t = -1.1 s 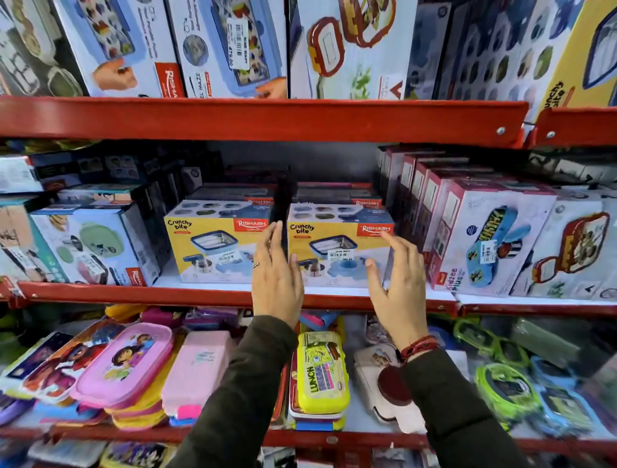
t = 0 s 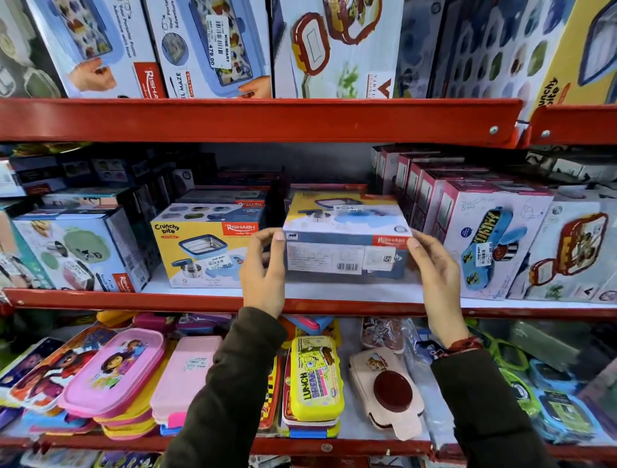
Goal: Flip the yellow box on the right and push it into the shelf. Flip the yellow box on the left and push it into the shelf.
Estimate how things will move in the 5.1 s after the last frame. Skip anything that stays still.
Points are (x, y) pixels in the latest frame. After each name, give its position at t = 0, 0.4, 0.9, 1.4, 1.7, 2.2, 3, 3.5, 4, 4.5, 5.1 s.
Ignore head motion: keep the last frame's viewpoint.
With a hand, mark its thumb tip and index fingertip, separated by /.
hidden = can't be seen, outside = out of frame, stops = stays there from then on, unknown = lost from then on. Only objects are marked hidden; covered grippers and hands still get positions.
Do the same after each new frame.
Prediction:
yellow and dark Crunchy Bite box: (347, 234) (345, 234) (340, 244) (333, 246) stops
yellow and dark Crunchy Bite box: (207, 246) (207, 246) (207, 246) (207, 246) (207, 246) (207, 246) (191, 223) (187, 233) (207, 252) (215, 245) (197, 252)
left hand: (279, 236)/(283, 234) (299, 255)/(284, 220) (288, 259)/(281, 217) (286, 266)/(277, 230) (283, 269)/(268, 235) (192, 262)/(188, 246) (123, 248)/(127, 237) (136, 260)/(123, 219) (159, 266)/(153, 238) (168, 260)/(161, 236) (130, 244)/(149, 237)
right hand: (407, 245)/(405, 233) (401, 242)/(404, 226) (380, 266)/(394, 231) (372, 269)/(385, 240) (376, 270)/(393, 243) (264, 276)/(271, 255) (240, 253)/(253, 241) (235, 273)/(241, 224) (243, 260)/(260, 235) (249, 250)/(266, 235) (260, 253)/(251, 240)

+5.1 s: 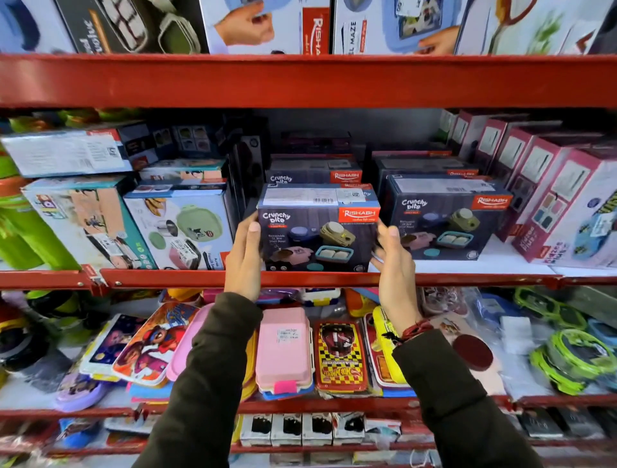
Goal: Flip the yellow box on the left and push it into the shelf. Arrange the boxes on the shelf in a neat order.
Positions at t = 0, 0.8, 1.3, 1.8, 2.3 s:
yellow and dark Crunchy Bite box: (444, 217) (444, 217) (444, 217) (455, 230) (470, 235)
left hand: (253, 222)/(266, 213) (298, 255)/(290, 235) (426, 220)/(391, 209) (394, 230)/(398, 217) (413, 239)/(406, 224)
right hand: (392, 229)/(377, 215) (431, 249)/(406, 232) (531, 230)/(521, 216) (548, 233)/(508, 226) (555, 242)/(535, 230)

